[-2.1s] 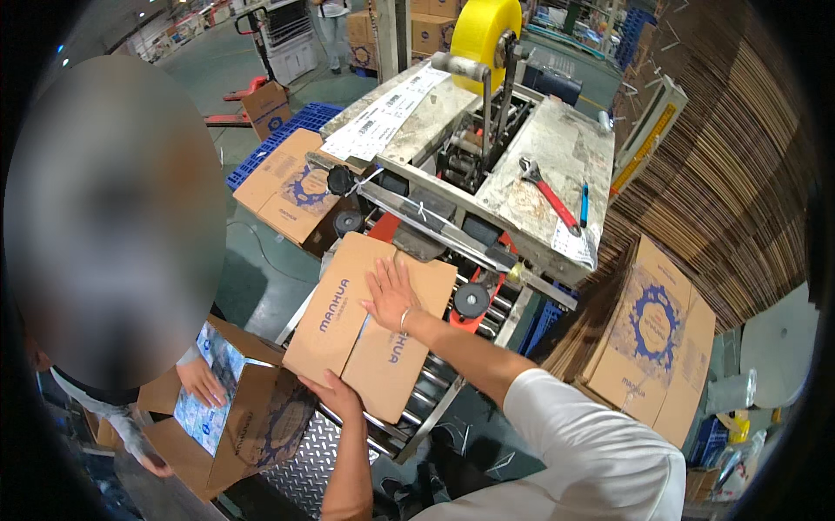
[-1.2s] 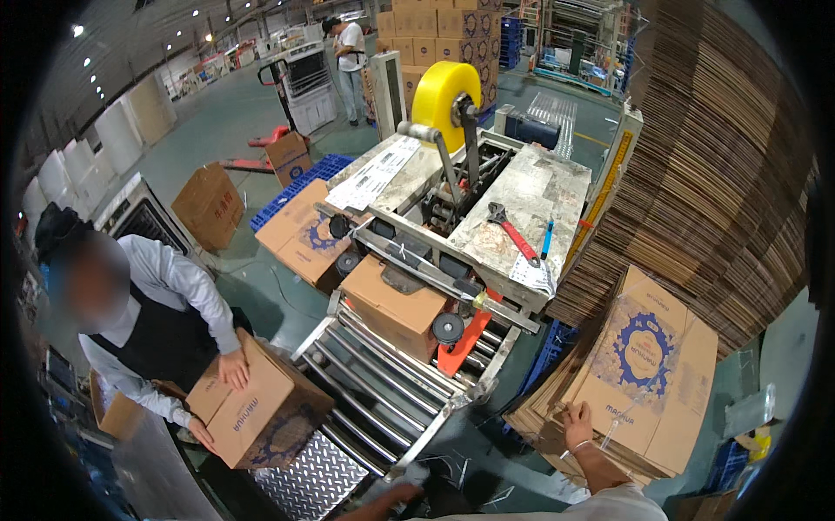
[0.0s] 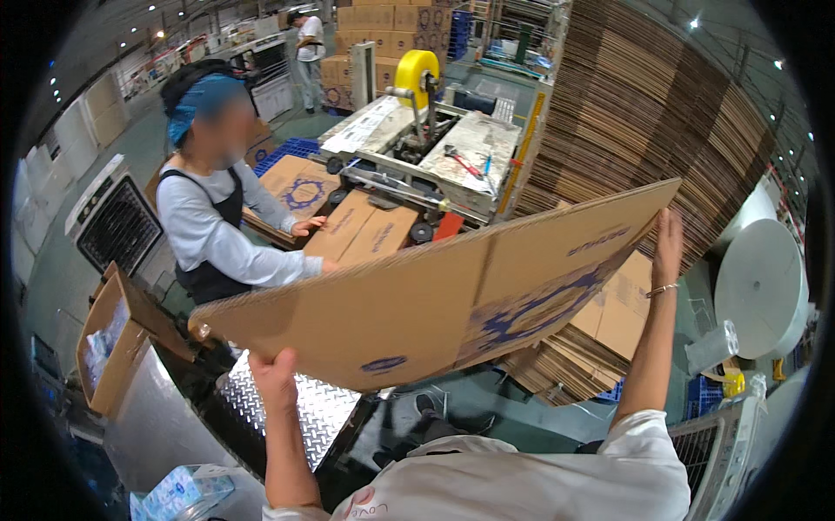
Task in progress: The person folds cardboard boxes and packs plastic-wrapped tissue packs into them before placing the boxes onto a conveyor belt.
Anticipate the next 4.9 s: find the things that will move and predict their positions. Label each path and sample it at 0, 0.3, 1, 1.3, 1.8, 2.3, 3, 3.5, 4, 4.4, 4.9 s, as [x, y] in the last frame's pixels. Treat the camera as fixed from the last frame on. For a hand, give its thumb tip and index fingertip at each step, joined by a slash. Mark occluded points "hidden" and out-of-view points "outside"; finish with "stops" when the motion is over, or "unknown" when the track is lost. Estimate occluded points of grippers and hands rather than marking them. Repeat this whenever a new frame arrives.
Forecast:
brown MANHUA cardboard box: [450, 294] [346, 376] [297, 387] [289, 398] [270, 382] [251, 359] [272, 413] [295, 402] [278, 426] [284, 432] [294, 360]
left hand: [286, 348]/[275, 329] [184, 462]/[184, 443] [193, 449]/[185, 449] [198, 451]/[175, 437] [248, 443]/[215, 411] [194, 400]/[178, 381] [311, 445]/[275, 405] [255, 431]/[228, 437] [218, 452]/[203, 447] [211, 470]/[199, 464] [230, 432]/[247, 425]
right hand: [663, 211]/[662, 204] [477, 252]/[462, 255] [390, 287]/[409, 263] [395, 287]/[408, 255] [345, 311]/[343, 285] [318, 267]/[311, 252] [214, 350]/[224, 357] [294, 265]/[297, 271] [362, 291]/[370, 310] [364, 368]/[374, 381] [335, 310]/[339, 316]

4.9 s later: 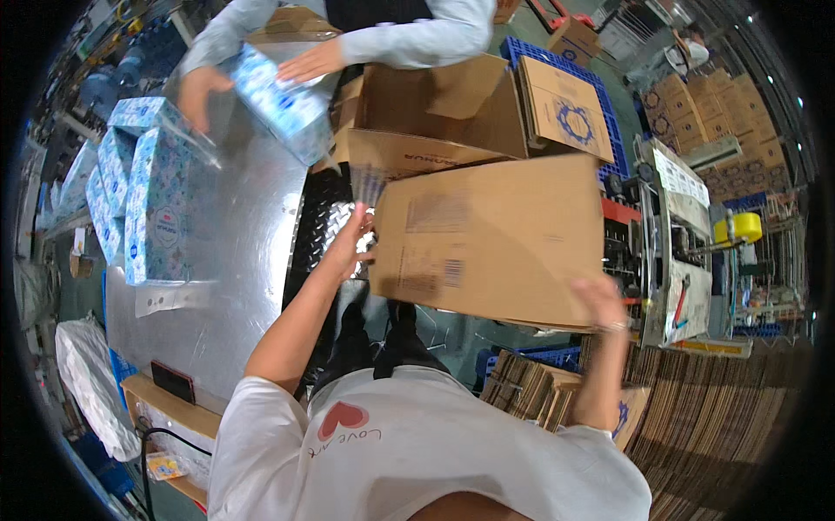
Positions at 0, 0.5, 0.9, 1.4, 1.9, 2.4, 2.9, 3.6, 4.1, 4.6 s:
brown MANHUA cardboard box: [485, 241] [434, 233] [397, 238] [347, 239] stops
blue floral tissue pack: [102, 215] [102, 215] [102, 215] [60, 246] [114, 307] [122, 301] [166, 313] [170, 263] [354, 304] [354, 304]
blue floral tissue pack: [115, 172] [115, 172] [115, 172] [115, 172] [135, 262] [177, 261] [196, 271] [301, 202] [396, 278] [361, 273]
blue floral tissue pack: [76, 178] [76, 178] [76, 178] [76, 178] [76, 178] [109, 177] [157, 233] [373, 134] [399, 241] [367, 245]
left hand: [360, 203]/[368, 206] [352, 256]/[324, 213] [243, 212]/[241, 202] [138, 248]/[110, 239] [178, 324]/[159, 322] [146, 306]/[148, 305] [178, 314]/[187, 305] [255, 317]/[257, 280] [341, 317]/[323, 276] [296, 288]/[296, 284]
right hand: [573, 281]/[561, 280] [535, 254]/[534, 243] [470, 245]/[482, 233] [173, 200]/[163, 177] [172, 298]/[171, 290] [134, 180]/[113, 179] [182, 214]/[206, 219] [392, 211]/[378, 149] [404, 272]/[400, 235] [387, 287]/[384, 256]

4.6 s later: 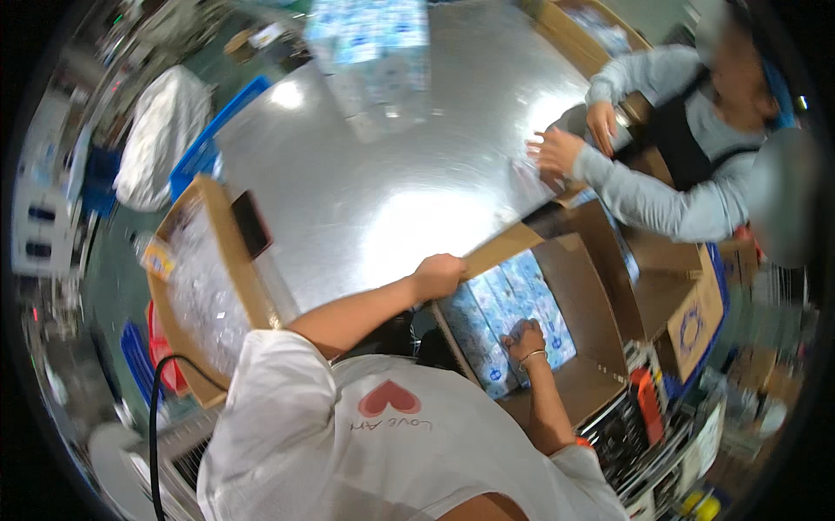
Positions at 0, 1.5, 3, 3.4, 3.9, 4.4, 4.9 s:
blue floral tissue pack: hidden [340, 25] [340, 25] [340, 25] [349, 68] [240, 127] [260, 133]
left hand: [458, 277]/[459, 274] [291, 253]/[299, 256] [258, 264]/[252, 251] [288, 348]/[274, 329] [268, 232]/[260, 217] [252, 154]/[261, 143] [247, 162]/[259, 157]
right hand: [504, 341]/[525, 317] [534, 356]/[539, 339] [418, 206]/[416, 187] [409, 104]/[405, 82] [408, 89]/[406, 47] [380, 163]/[381, 103] [370, 186]/[374, 124]

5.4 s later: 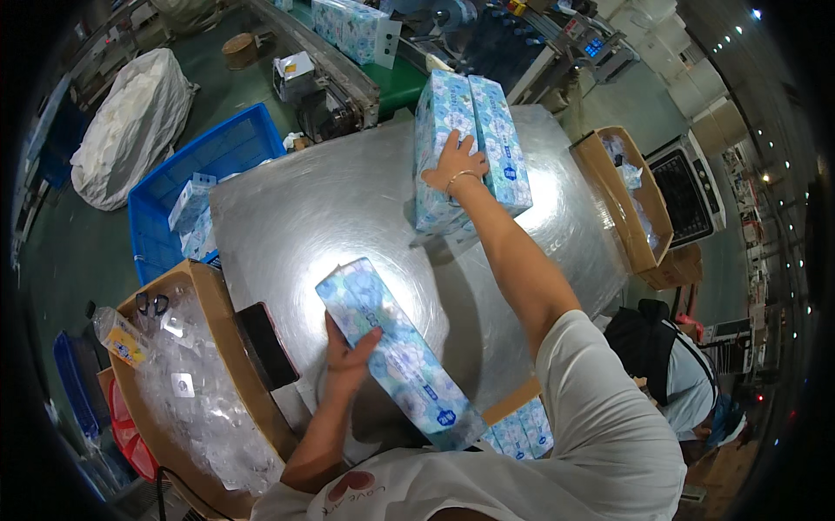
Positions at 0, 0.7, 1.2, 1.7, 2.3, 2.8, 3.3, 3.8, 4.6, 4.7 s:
brown MANHUA cardboard box: [518, 419] [518, 419] [518, 419] [518, 419] [518, 419] [518, 419] [506, 445] [535, 454] [544, 459] [548, 458]
blue floral tissue pack: [398, 352] [388, 315] [406, 354] [547, 400] [503, 485] [483, 468] [475, 461] [475, 461] hidden hidden
blue floral tissue pack: [501, 143] [486, 211] [517, 338] [697, 474] [560, 439] [548, 422] [540, 426] [540, 426] hidden hidden
blue floral tissue pack: [445, 150] [456, 316] [460, 342] [593, 439] [536, 460] [522, 444] [518, 446] [518, 446] hidden hidden
left hand: [376, 331]/[343, 303] [362, 280]/[343, 266] [369, 319]/[390, 311] [530, 472]/[536, 443] [482, 471]/[527, 427] [511, 424]/[531, 405] [480, 389]/[479, 377] [516, 467]/[514, 456] [545, 448]/[541, 423] [548, 449]/[543, 425]
right hand: [430, 174]/[462, 135] [504, 273]/[528, 224] [530, 317]/[496, 309] [648, 501]/[657, 455] [540, 485]/[565, 456] [523, 474]/[547, 444] [556, 473]/[587, 455] [540, 459]/[547, 450] [580, 454]/[587, 453] [583, 453]/[591, 452]

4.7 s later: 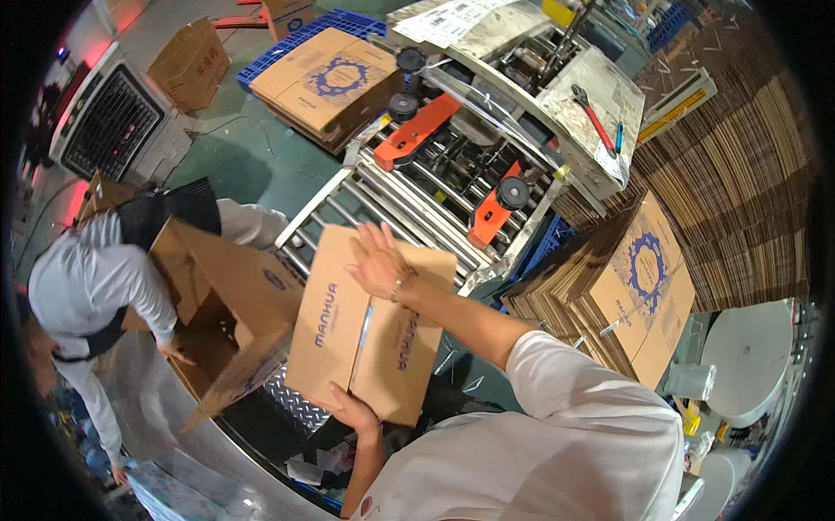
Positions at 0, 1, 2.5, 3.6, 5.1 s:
brown MANHUA cardboard box: [369, 326] [433, 156] hidden hidden hidden
brown MANHUA cardboard box: [642, 287] [655, 271] outside outside [282, 403]
left hand: [333, 384]/[306, 384] [420, 227]/[422, 238] [198, 472]/[189, 456] [227, 437]/[215, 416] [216, 439]/[199, 429]
right hand: [355, 267]/[359, 238] [580, 304]/[587, 280] [607, 275]/[567, 267] [425, 402]/[443, 384] [416, 323]/[427, 328]

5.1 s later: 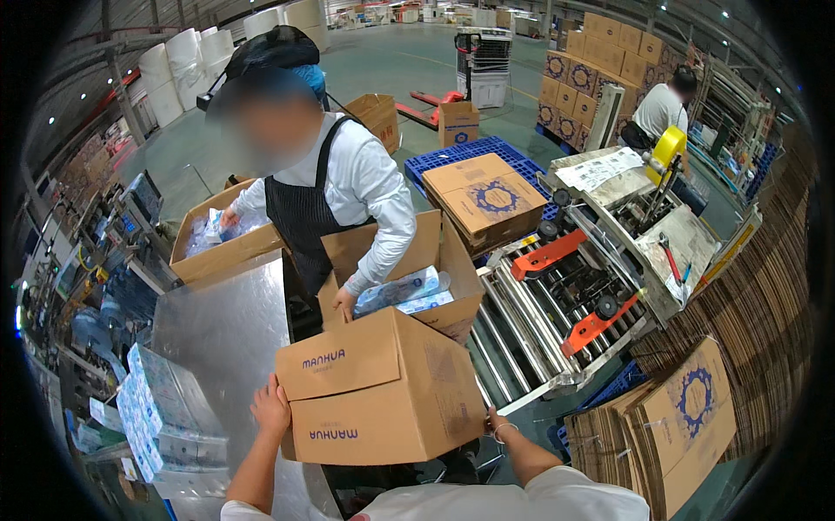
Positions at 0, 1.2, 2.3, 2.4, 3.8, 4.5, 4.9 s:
brown MANHUA cardboard box: [381, 388] [401, 409] [399, 383] [404, 379] [385, 370] [389, 385] [389, 412]
clear plastic handle strip: hidden hidden hidden hidden outside [360, 424] [394, 407]
left hand: [279, 394]/[267, 379] [328, 417]/[300, 395] [299, 510]/[295, 507] [305, 519]/[301, 517] unknown
right hand: [488, 406]/[492, 418] [500, 404]/[499, 393] [477, 365]/[471, 353] [480, 359]/[475, 345] [463, 364]/[456, 358] [461, 386]/[457, 377] [464, 409]/[462, 403]

